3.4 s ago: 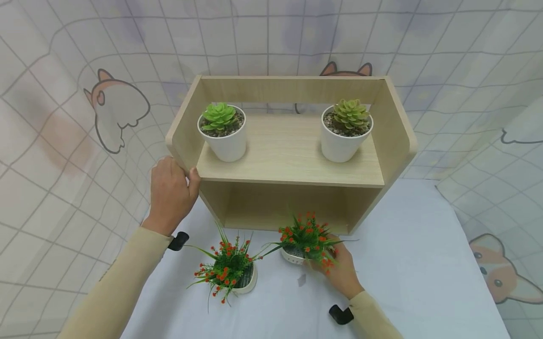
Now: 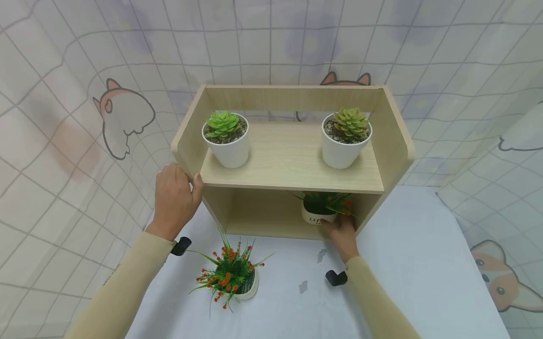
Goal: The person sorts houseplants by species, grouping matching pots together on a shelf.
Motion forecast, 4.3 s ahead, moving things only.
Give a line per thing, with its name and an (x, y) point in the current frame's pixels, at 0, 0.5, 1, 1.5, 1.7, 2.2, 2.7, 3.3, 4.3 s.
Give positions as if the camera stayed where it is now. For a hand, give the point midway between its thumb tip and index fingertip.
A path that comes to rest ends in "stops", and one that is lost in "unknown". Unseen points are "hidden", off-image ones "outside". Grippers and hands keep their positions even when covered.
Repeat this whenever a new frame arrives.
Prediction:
orange-flowered plant in white pot: (235, 277) (235, 277) (235, 277) (235, 277) (235, 277) (235, 277) (235, 276) (235, 275) (246, 261)
right hand: (327, 212) (326, 228) (303, 246) (282, 256) (274, 258) (254, 268) (245, 273) (244, 272) (255, 259)

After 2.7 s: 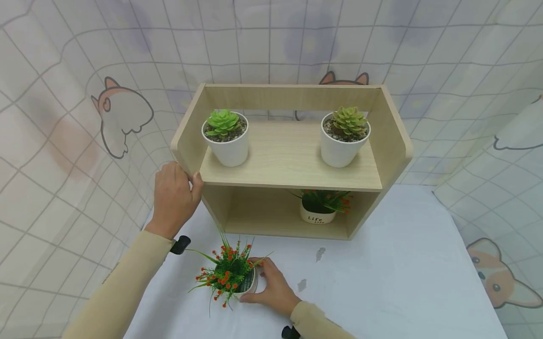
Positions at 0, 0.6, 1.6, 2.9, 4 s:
orange-flowered plant in white pot: (234, 275) (234, 274) (245, 259) (253, 221) (254, 206)
right hand: (244, 272) (244, 271) (255, 258) (261, 221) (262, 202)

